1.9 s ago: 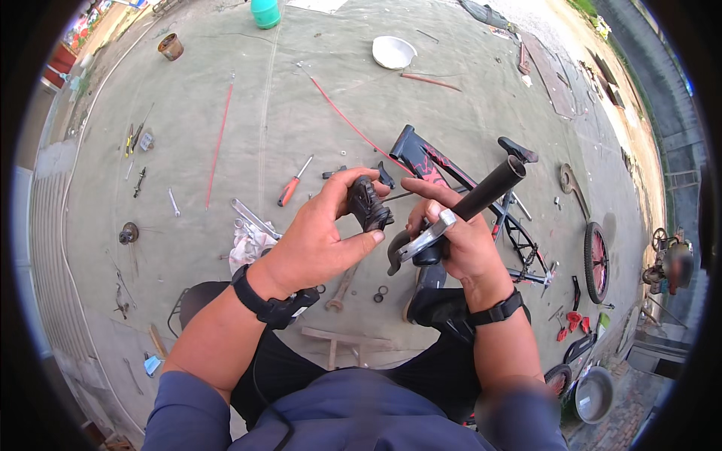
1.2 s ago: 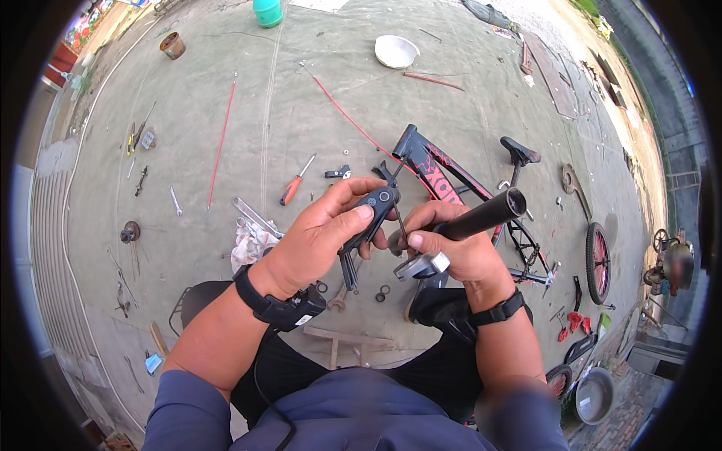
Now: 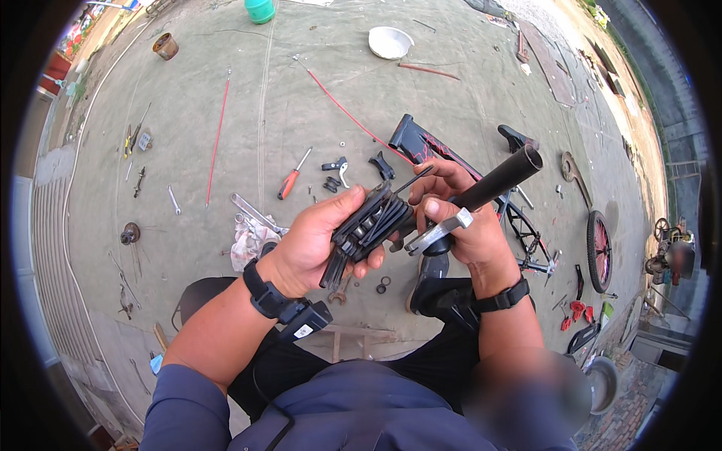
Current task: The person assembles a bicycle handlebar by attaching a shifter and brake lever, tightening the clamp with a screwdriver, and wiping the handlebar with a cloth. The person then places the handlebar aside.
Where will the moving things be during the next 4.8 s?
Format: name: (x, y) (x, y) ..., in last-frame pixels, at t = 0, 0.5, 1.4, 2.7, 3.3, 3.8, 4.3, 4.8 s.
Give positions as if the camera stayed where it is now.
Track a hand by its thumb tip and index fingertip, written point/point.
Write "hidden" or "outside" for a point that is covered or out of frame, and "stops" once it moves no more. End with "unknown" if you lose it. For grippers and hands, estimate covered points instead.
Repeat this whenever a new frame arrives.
black folding hex key multi-tool: (370, 227) (372, 210) (386, 207) (383, 238) (384, 234) (384, 254) (391, 237) (388, 239)
black handlebar with silver brake lever and shifter: (447, 214) (408, 239) (412, 237) (466, 223) (453, 235) (452, 247) (451, 238) (458, 235)
left hand: (349, 182)/(393, 205) (352, 176)/(383, 179) (377, 187)/(386, 202) (378, 207)/(392, 214) (376, 198)/(398, 209) (402, 220)/(407, 223) (409, 255)/(412, 226) (397, 248)/(403, 221)
right hand: (420, 206)/(415, 160) (377, 251)/(392, 173) (392, 245)/(400, 181) (444, 208)/(441, 206) (416, 236)/(412, 216) (410, 251)/(409, 232) (418, 234)/(414, 220) (426, 233)/(418, 212)

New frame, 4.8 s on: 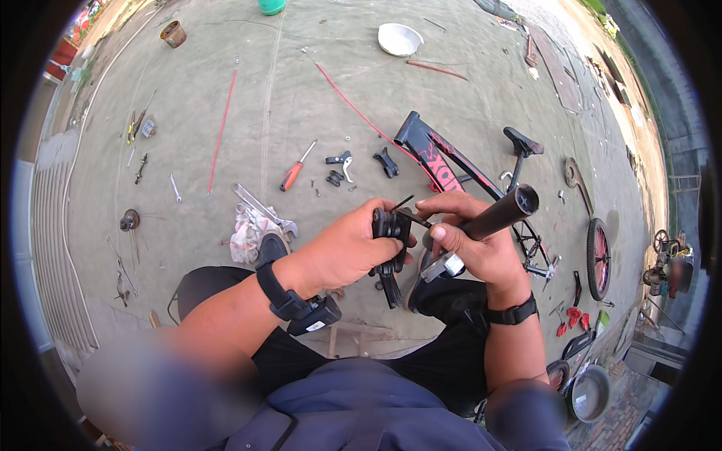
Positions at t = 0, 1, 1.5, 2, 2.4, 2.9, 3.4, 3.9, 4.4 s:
black folding hex key multi-tool: (391, 235) (383, 221) (383, 241) (384, 225) (399, 237) (388, 224) (386, 225) (387, 238) (385, 243)
black handlebar with silver brake lever and shifter: (463, 233) (455, 244) (453, 245) (461, 237) (461, 228) (450, 234) (430, 238) (454, 250) (450, 243)
left hand: (401, 244)/(407, 217) (390, 230)/(391, 201) (408, 225)/(406, 208) (380, 239)/(393, 202) (381, 249)/(405, 219) (378, 237)/(390, 202) (389, 248)/(397, 205) (408, 273)/(398, 220) (387, 265)/(395, 230)
right hand: (431, 230)/(423, 208) (426, 236)/(412, 209) (421, 239)/(405, 219) (429, 226)/(418, 212) (431, 214)/(426, 225) (432, 219)/(422, 208) (387, 259)/(403, 198) (411, 273)/(408, 218) (410, 261)/(407, 226)

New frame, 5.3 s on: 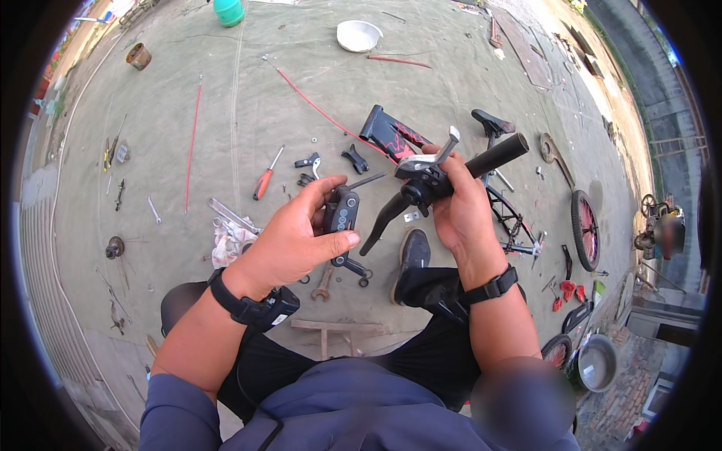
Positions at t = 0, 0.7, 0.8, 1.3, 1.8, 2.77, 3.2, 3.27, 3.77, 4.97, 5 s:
black folding hex key multi-tool: (343, 221) (358, 222) (363, 224) (367, 224) (339, 185) (334, 213) (343, 227) (347, 229) (333, 239) (331, 208) (330, 208)
black handlebar with silver brake lever and shifter: (429, 187) (424, 179) (419, 179) (405, 184) (394, 189) (402, 215) (407, 219) (409, 219) (400, 215) stops
left hand: (356, 237)/(343, 185) (368, 247)/(367, 182) (369, 246)/(373, 185) (355, 236)/(376, 188) (335, 197)/(365, 181) (346, 229)/(361, 174) (358, 250)/(372, 183) (361, 252)/(370, 182) (331, 196)/(367, 209) (337, 226)/(364, 199) (337, 224)/(365, 200)
right hand: (446, 153)/(425, 148) (437, 161)/(421, 146) (432, 162)/(414, 147) (410, 169)/(390, 148) (395, 188)/(395, 153) (405, 213)/(378, 164) (408, 200)/(375, 161) (407, 199)/(375, 161) (380, 229)/(389, 146) (417, 218)/(372, 160) (416, 218)/(372, 161)

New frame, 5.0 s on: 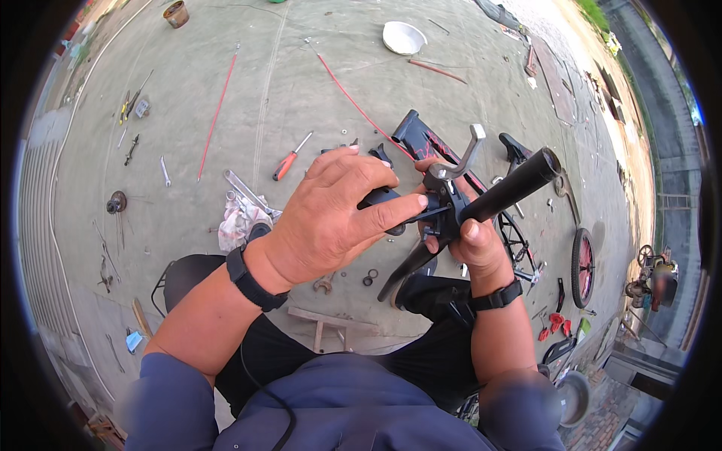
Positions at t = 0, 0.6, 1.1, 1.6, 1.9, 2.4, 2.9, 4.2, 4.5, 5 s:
black folding hex key multi-tool: (381, 205) (380, 198) (380, 200) (385, 251) (370, 232) (371, 234) (391, 221) (380, 238) (375, 234) (373, 224)
black handlebar with silver brake lever and shifter: (449, 225) (448, 223) (443, 224) (453, 216) (451, 216) (461, 207) (457, 215) (453, 217) (454, 216) (463, 209)
left hand: (381, 222)/(421, 204) (382, 217)/(414, 212) (383, 218)/(414, 208) (398, 217)/(402, 203) (379, 183)/(401, 218) (379, 188)/(404, 216) (381, 238)/(411, 187) (384, 194)/(403, 233) (379, 187)/(405, 230) (389, 197)/(393, 202)
right hand: (472, 230)/(420, 166) (435, 238)/(425, 163) (438, 231)/(417, 172) (427, 230)/(431, 155) (418, 232)/(432, 154) (437, 216)/(447, 144) (453, 224)/(429, 156) (426, 233)/(429, 157) (425, 232)/(431, 155) (444, 218)/(447, 152)

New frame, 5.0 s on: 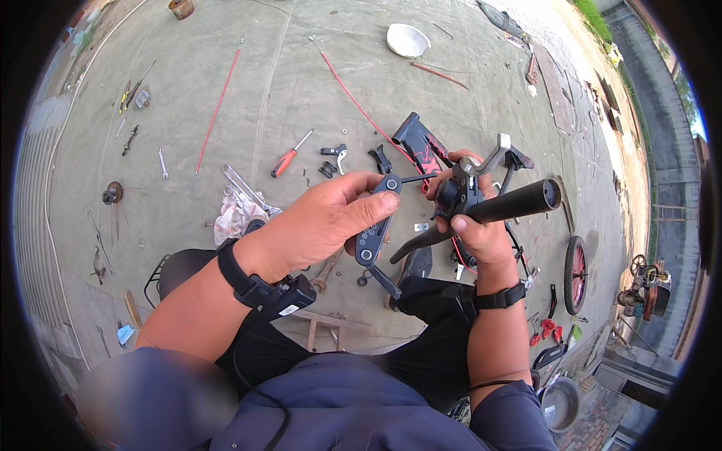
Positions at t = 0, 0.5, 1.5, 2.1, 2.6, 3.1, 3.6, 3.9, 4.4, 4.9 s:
black folding hex key multi-tool: (376, 223) (390, 212) (387, 189) (379, 232) (385, 227) (387, 207) (381, 189) (386, 192) (392, 252) (375, 242)
black handlebar with silver brake lever and shifter: (465, 212) (453, 219) (447, 225) (456, 221) (468, 211) (456, 221) (450, 226) (447, 224) (455, 218) (466, 210)
left hand: (393, 198)/(395, 202) (377, 231)/(411, 183) (386, 207)/(413, 195) (386, 190)/(404, 224) (406, 211)/(405, 194) (369, 220)/(413, 181) (378, 204)/(413, 192) (383, 209)/(413, 193) (405, 220)/(410, 222) (387, 197)/(405, 233)
right hand: (446, 220)/(451, 155) (460, 229)/(430, 161) (449, 221)/(423, 173) (423, 237)/(440, 160) (469, 220)/(451, 153) (443, 194)/(426, 167) (440, 202)/(420, 174) (468, 215)/(420, 172) (438, 236)/(434, 159) (436, 223)/(447, 159)

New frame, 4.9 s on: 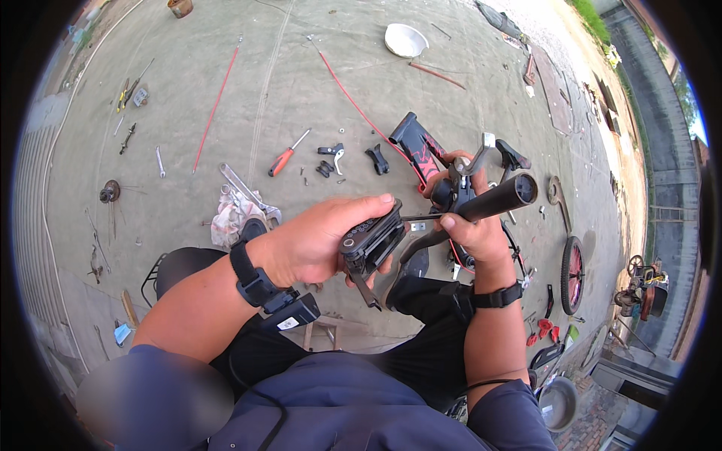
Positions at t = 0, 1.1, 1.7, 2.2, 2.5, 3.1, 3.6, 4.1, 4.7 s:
black folding hex key multi-tool: (372, 240) (382, 194) (386, 236) (371, 238) (376, 204) (379, 195) (386, 218) (374, 233) (382, 209)
black handlebar with silver brake lever and shifter: (463, 209) (446, 221) (446, 211) (465, 210) (459, 213) (447, 219) (447, 213) (451, 217) (460, 207)
left hand: (384, 196)/(402, 232) (378, 213)/(416, 200) (400, 221)/(400, 200) (381, 194)/(402, 225) (393, 233)/(391, 170) (377, 213)/(413, 193) (396, 222)/(398, 190) (380, 192)/(398, 225) (398, 221)/(394, 189)
right hand: (432, 222)/(444, 158) (463, 214)/(418, 172) (424, 219)/(428, 156) (443, 226)/(449, 151) (473, 210)/(438, 158) (475, 214)/(417, 169) (438, 223)/(428, 160) (421, 237)/(432, 158) (447, 219)/(441, 155)

